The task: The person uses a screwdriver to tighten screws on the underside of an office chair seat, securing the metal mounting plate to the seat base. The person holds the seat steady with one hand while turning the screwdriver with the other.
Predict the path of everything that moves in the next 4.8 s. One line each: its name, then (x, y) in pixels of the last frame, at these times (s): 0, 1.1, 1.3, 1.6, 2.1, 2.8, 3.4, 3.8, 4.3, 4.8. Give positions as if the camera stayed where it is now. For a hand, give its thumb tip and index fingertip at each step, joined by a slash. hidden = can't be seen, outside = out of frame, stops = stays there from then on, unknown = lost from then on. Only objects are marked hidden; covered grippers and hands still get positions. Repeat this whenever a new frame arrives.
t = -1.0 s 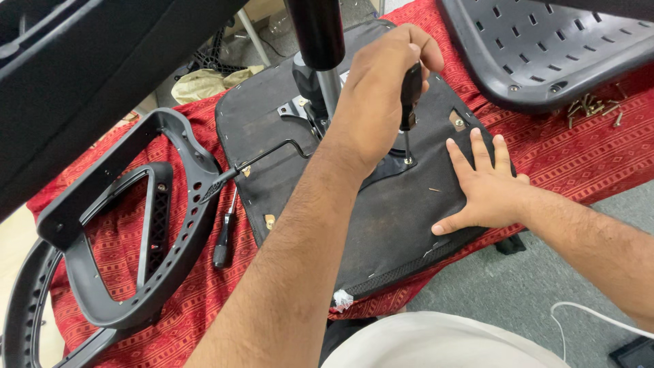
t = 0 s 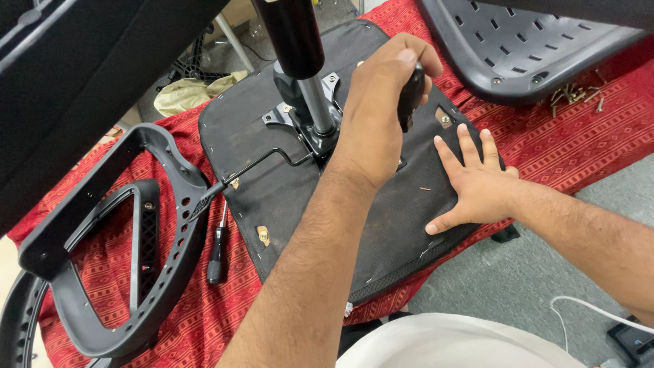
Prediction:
large screwdriver with glossy black handle: (408, 105) (398, 87) (386, 85) (393, 112) (410, 91) (410, 83) (392, 89) (402, 93) (429, 89) (444, 77)
left hand: (412, 47)/(431, 76) (462, 57)/(446, 86) (421, 48)/(431, 88) (401, 49)/(432, 68) (456, 64)/(439, 93) (460, 42)/(446, 97) (432, 54)/(418, 98) (447, 61)/(433, 103) (427, 55)/(456, 79) (477, 71)/(480, 73)
right hand: (433, 237)/(440, 140) (434, 236)/(438, 139) (433, 236)/(438, 138) (435, 235)/(443, 138) (439, 233)/(449, 147) (436, 229)/(446, 149) (441, 230)/(451, 149) (440, 228)/(450, 146) (443, 227)/(452, 145) (442, 228)/(455, 141)

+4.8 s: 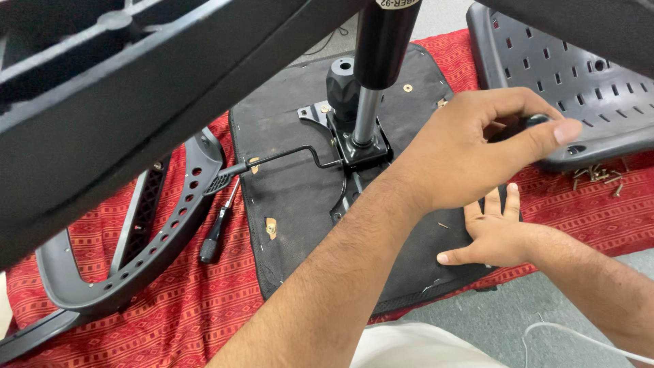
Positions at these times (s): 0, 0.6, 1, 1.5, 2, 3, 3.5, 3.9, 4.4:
large screwdriver with glossy black handle: (522, 129) (489, 114) (497, 107) (474, 115) (473, 94) (495, 101) (494, 104) (498, 109) (493, 124)
left hand: (565, 135)/(554, 135) (535, 115)/(519, 122) (549, 103)/(521, 130) (531, 72)/(535, 95) (521, 84)/(499, 98) (539, 92)/(532, 121) (538, 98)/(514, 130) (545, 111)/(524, 135) (541, 126)/(521, 142)

